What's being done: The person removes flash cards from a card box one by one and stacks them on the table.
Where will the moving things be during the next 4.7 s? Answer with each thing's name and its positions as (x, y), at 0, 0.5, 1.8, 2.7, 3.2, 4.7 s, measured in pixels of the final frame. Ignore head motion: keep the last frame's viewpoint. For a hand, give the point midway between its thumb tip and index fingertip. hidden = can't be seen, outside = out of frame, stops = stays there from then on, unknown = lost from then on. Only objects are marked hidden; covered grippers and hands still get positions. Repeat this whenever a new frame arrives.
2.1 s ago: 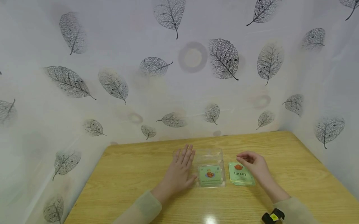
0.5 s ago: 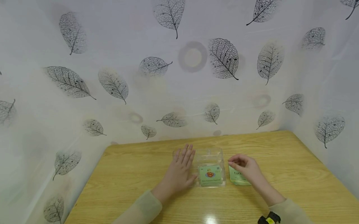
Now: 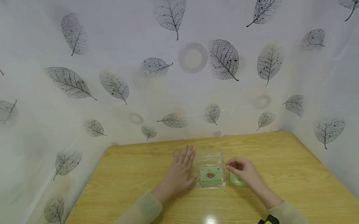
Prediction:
right hand: (226, 167) (224, 169) (221, 169) (220, 171) (220, 171) (222, 167)

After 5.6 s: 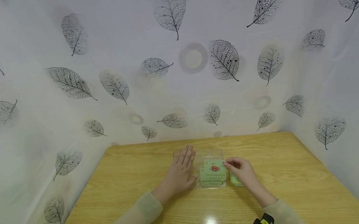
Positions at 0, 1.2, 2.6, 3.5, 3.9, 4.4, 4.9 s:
green Mid-Autumn Festival flash card: (215, 169) (222, 166) (229, 163) (236, 162) (238, 162) (241, 164) (242, 166)
right hand: (224, 165) (231, 161) (239, 158) (246, 156) (248, 156) (251, 158) (252, 160)

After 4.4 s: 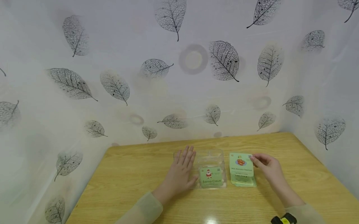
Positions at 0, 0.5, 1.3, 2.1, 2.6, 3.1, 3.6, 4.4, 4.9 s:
green Mid-Autumn Festival flash card: (241, 164) (242, 166) (242, 169) (242, 171) (243, 171) (243, 171) (240, 175) stops

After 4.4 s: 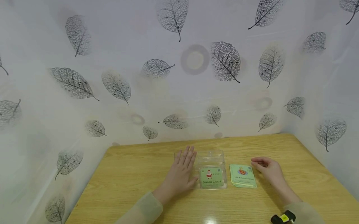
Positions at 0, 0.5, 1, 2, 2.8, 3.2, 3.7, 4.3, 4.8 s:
right hand: (253, 162) (251, 162) (249, 162) (241, 162) (234, 164) (230, 165) (227, 168) (225, 169) (223, 170)

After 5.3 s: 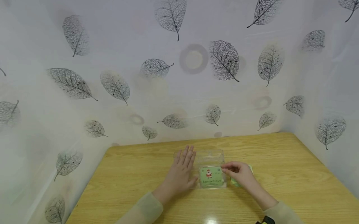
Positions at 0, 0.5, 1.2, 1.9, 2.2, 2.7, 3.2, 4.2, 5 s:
green Santa Claus flash card: (211, 176) (211, 176) (211, 176) (213, 176) (213, 175) (214, 175) (214, 174) (216, 169) (220, 169)
right hand: (222, 170) (221, 170) (220, 172) (220, 171) (221, 170) (222, 168) (223, 167) (225, 164) (229, 162)

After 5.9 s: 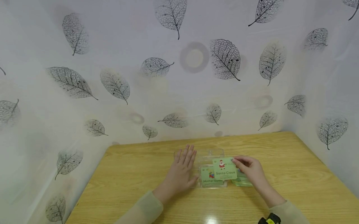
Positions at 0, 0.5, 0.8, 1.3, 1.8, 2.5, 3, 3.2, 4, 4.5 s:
green Santa Claus flash card: (225, 169) (228, 167) (230, 166) (234, 165) (237, 164) (242, 164) (243, 167) (243, 167) (244, 170) (245, 171)
right hand: (233, 160) (236, 159) (238, 158) (242, 157) (245, 155) (250, 156) (252, 158) (251, 159) (252, 162) (253, 163)

